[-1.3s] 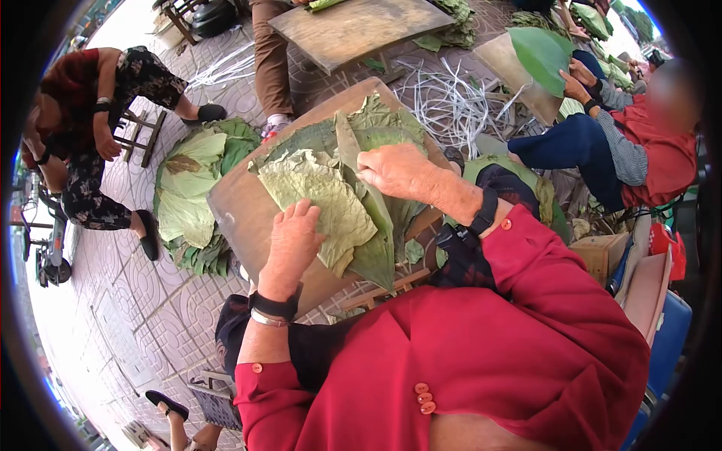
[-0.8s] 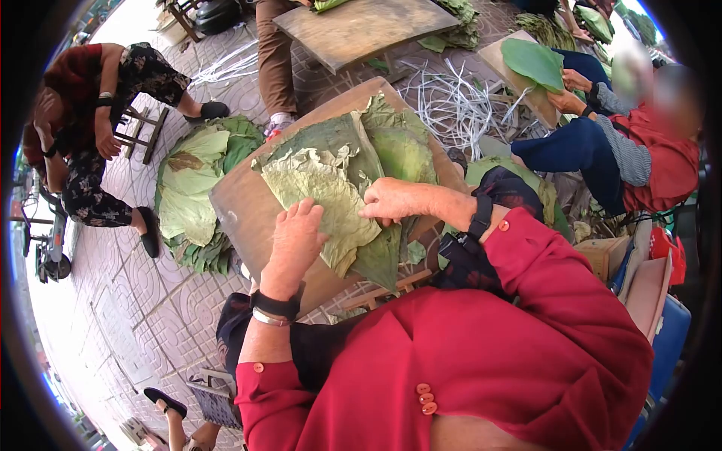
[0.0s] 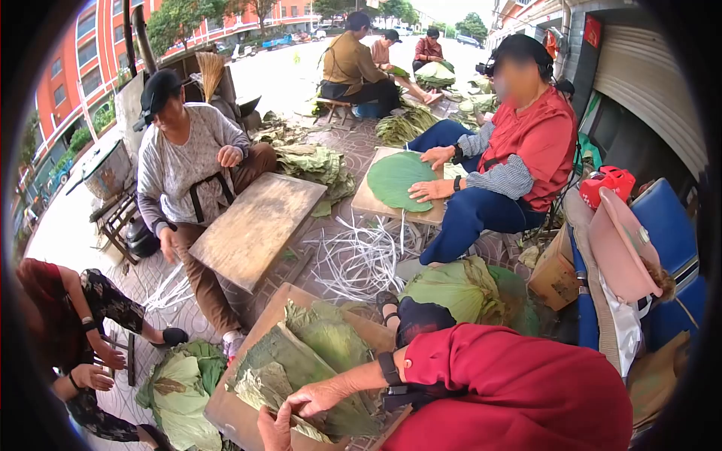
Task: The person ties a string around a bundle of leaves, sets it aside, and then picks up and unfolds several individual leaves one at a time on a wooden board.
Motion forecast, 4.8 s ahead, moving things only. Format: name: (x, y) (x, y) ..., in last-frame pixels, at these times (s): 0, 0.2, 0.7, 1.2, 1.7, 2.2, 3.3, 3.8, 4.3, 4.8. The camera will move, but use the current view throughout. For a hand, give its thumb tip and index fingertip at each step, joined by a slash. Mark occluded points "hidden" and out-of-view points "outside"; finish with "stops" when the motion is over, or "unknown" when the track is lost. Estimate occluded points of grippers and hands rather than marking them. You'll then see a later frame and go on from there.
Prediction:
large green lotus leaf with pale underside: (302, 378) (298, 376) (292, 378) (286, 391) (295, 378) (292, 378) (287, 392) (290, 390) (292, 389) (282, 387)
left hand: (286, 404)/(281, 401) (273, 418)/(273, 414) (260, 445)/(252, 438) (232, 433)/(211, 426) (309, 418)/(294, 409) (272, 433)/(265, 423) (322, 405)/(303, 389) (290, 414)/(261, 400) (292, 423)/(252, 410) (269, 412)/(250, 410)
right hand: (304, 418)/(288, 415) (304, 421)/(289, 420) (315, 400)/(293, 392) (314, 399)/(293, 390) (311, 395)/(290, 385) (313, 401)/(290, 388) (307, 412)/(284, 407) (307, 404)/(281, 392) (309, 363)/(294, 341) (298, 364)/(281, 343)

